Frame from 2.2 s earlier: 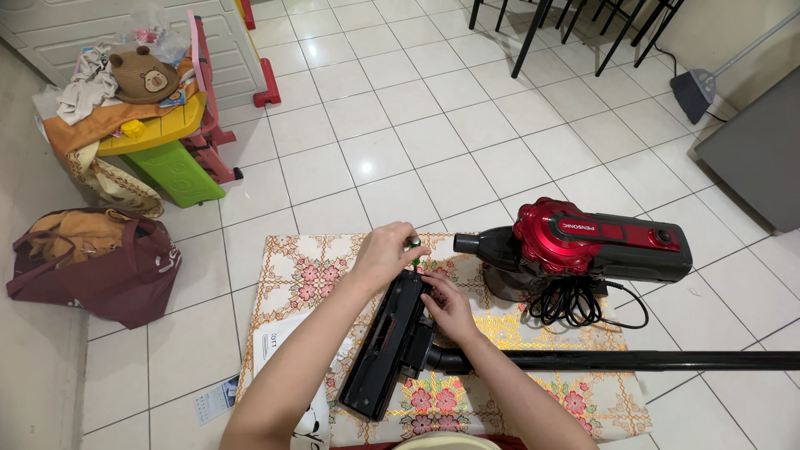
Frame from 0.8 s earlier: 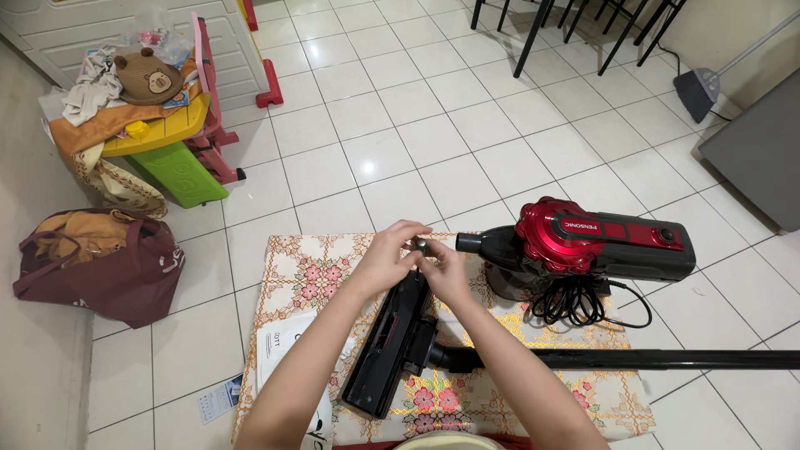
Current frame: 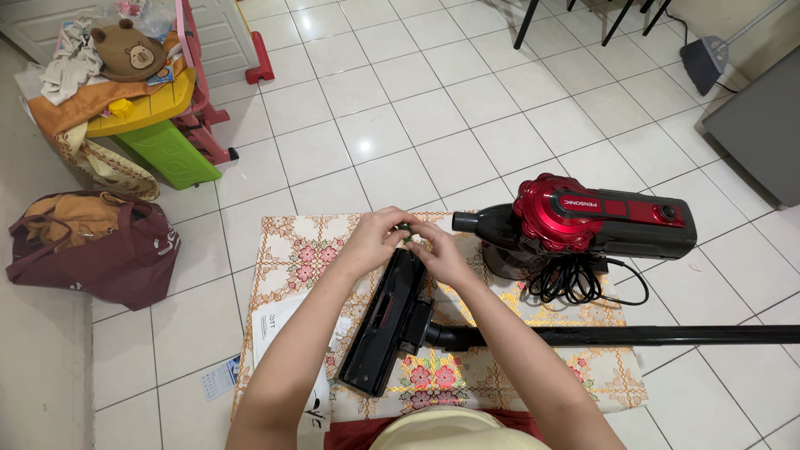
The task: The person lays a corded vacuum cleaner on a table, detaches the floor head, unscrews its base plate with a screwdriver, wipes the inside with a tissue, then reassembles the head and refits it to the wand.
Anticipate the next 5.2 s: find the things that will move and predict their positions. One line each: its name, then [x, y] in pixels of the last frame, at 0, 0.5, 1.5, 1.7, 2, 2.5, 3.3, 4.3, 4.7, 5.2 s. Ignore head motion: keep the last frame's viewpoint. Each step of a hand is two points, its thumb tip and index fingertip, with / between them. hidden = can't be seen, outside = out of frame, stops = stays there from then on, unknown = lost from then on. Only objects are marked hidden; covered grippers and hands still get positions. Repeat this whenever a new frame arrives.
green-handled screwdriver: [404, 234] [401, 236] [404, 237] [409, 238] [406, 233] [410, 231] [417, 230] [409, 234] [377, 235] [335, 244]
left hand: [407, 233]/[415, 220] [413, 223]/[393, 227] [415, 242]/[412, 233] [410, 242]/[414, 228] [418, 232]/[401, 226] [411, 237]/[414, 223] [426, 240]/[421, 222] [418, 244]/[415, 226] [393, 230]/[371, 235] [320, 230]/[317, 234]
right hand: [403, 240]/[400, 226] [408, 263]/[407, 247] [407, 259]/[409, 253] [406, 259]/[410, 252] [406, 259]/[410, 251] [403, 252]/[410, 237] [407, 242]/[418, 234] [406, 255]/[409, 243] [407, 259]/[411, 255] [420, 237]/[417, 231]

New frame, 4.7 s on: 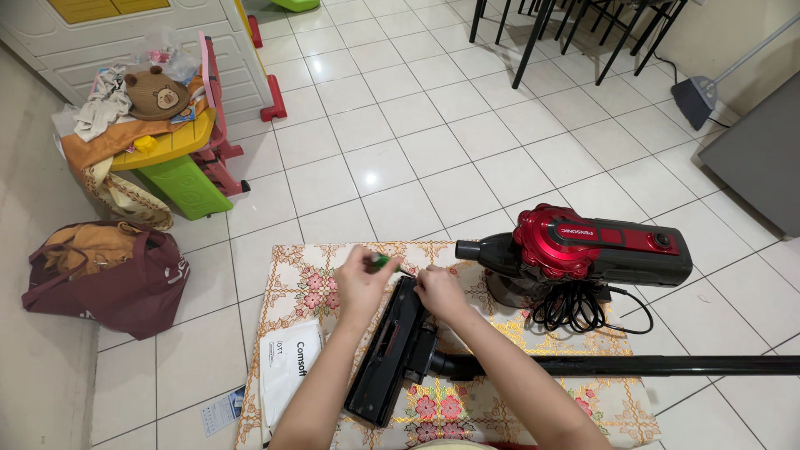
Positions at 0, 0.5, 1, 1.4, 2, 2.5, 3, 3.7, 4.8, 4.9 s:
green-handled screwdriver: [382, 262] [342, 272] [394, 280] [388, 272] [363, 272] [365, 269] [362, 270] [365, 296] [366, 303] [367, 306]
left hand: [399, 258]/[378, 263] [329, 257]/[326, 261] [419, 285]/[415, 279] [402, 271]/[395, 268] [372, 272]/[369, 266] [378, 273]/[363, 261] [374, 266]/[364, 264] [368, 292]/[364, 283] [367, 306]/[357, 287] [367, 309]/[357, 288]
right hand: [412, 287]/[416, 283] [425, 265]/[422, 259] [429, 276]/[426, 267] [418, 279]/[414, 262] [417, 318]/[411, 298] [414, 323]/[411, 301] [407, 332]/[405, 304] [405, 393]/[401, 323] [416, 362]/[413, 324] [415, 358]/[412, 319]

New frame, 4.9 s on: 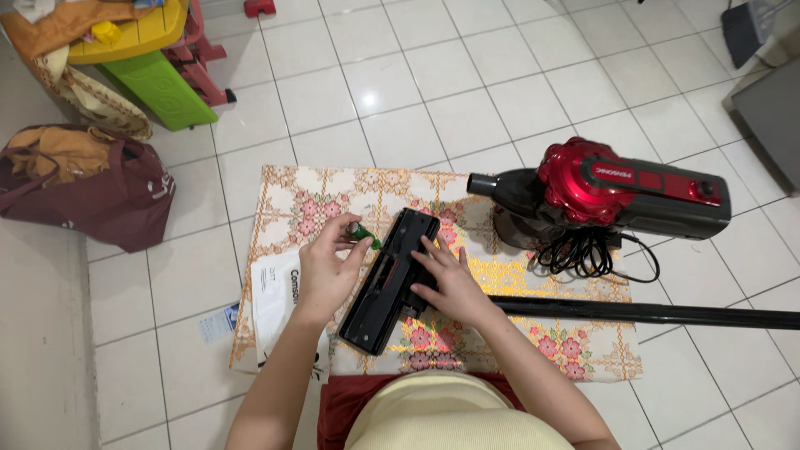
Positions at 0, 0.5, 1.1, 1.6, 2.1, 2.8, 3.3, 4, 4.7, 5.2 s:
green-handled screwdriver: [368, 238] [352, 258] [343, 254] [347, 256] [341, 263] [344, 261] [342, 262] [344, 268] [353, 272] [354, 269]
black vacuum floor head with wand: [390, 281] [391, 273] [405, 235] stops
left hand: [367, 240]/[358, 218] [354, 259]/[341, 237] [346, 254]/[333, 232] [355, 260]/[343, 242] [347, 264]/[334, 246] [350, 262]/[337, 242] [346, 262]/[333, 244] [354, 272]/[341, 254] [352, 276]/[344, 268] [352, 262]/[345, 270]
right hand: [412, 291]/[413, 252] [395, 320]/[395, 260] [401, 276]/[410, 224] [392, 295]/[392, 257] [392, 291]/[389, 257] stops

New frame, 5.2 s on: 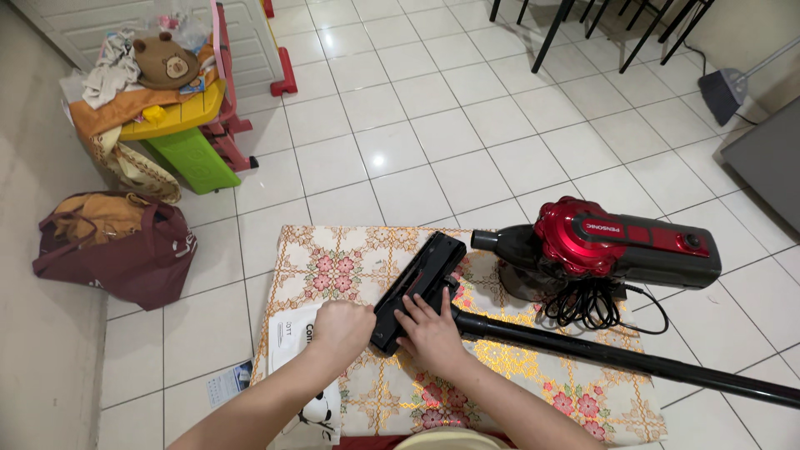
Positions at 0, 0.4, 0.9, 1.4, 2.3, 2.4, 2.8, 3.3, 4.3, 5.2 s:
left hand: [364, 318]/[357, 326] [365, 331]/[375, 318] [368, 320]/[361, 317] [360, 332]/[360, 323] [364, 328]/[362, 318] [366, 324]/[362, 316] [378, 318]/[372, 309] [365, 320]/[361, 303] [361, 323]/[359, 305] [372, 342]/[374, 331]

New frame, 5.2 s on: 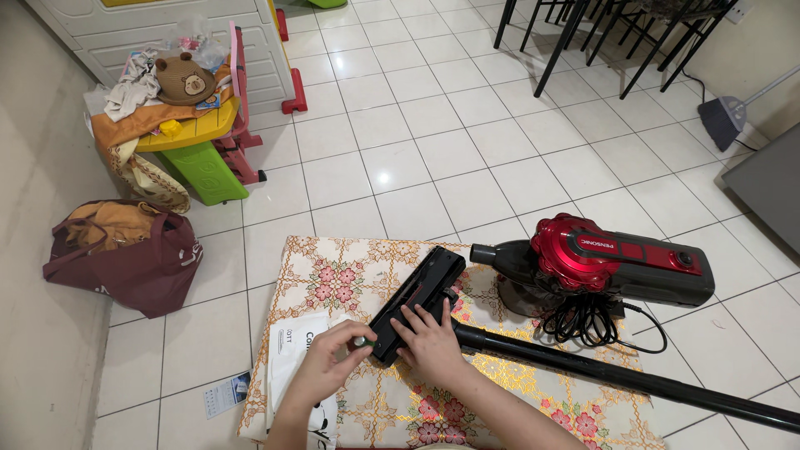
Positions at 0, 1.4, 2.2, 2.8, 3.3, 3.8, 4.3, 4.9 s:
green-handled screwdriver: [359, 342] [363, 330] [369, 325] [371, 324] [355, 328] stops
left hand: [369, 351]/[371, 340] [365, 336]/[370, 317] [373, 329]/[371, 314] [369, 327]/[373, 314] [358, 320]/[348, 319] [350, 331]/[358, 313] [367, 326]/[351, 319] [367, 328]/[353, 324]
right hand: [402, 355]/[395, 321] [368, 351]/[364, 330] [375, 339]/[368, 327] [374, 339]/[370, 321] [357, 344]/[364, 320] [359, 338]/[356, 323] [360, 340]/[358, 326] [358, 338]/[360, 320]

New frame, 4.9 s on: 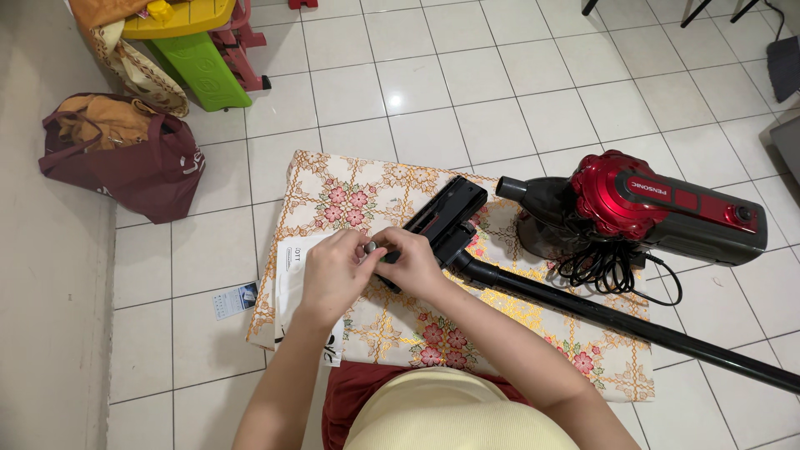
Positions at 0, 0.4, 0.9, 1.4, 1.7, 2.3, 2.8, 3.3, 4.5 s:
green-handled screwdriver: [370, 250] [375, 256] [366, 257] [371, 249] [377, 253] [428, 253] [447, 276] [454, 273] [370, 235]
left hand: [380, 252]/[366, 247] [375, 264]/[381, 246] [386, 260]/[376, 244] [384, 254]/[366, 245] [387, 265]/[386, 231] [383, 278]/[394, 273] [399, 222]/[400, 219] [396, 194]/[400, 191] [371, 232]/[363, 222]
right hand: [369, 261]/[372, 243] [376, 266]/[368, 252] [378, 271]/[369, 258] [378, 274]/[377, 247] [384, 267]/[380, 251] [419, 266]/[418, 249] [439, 288]/[437, 273] [446, 286]/[446, 270] [431, 271]/[466, 213]

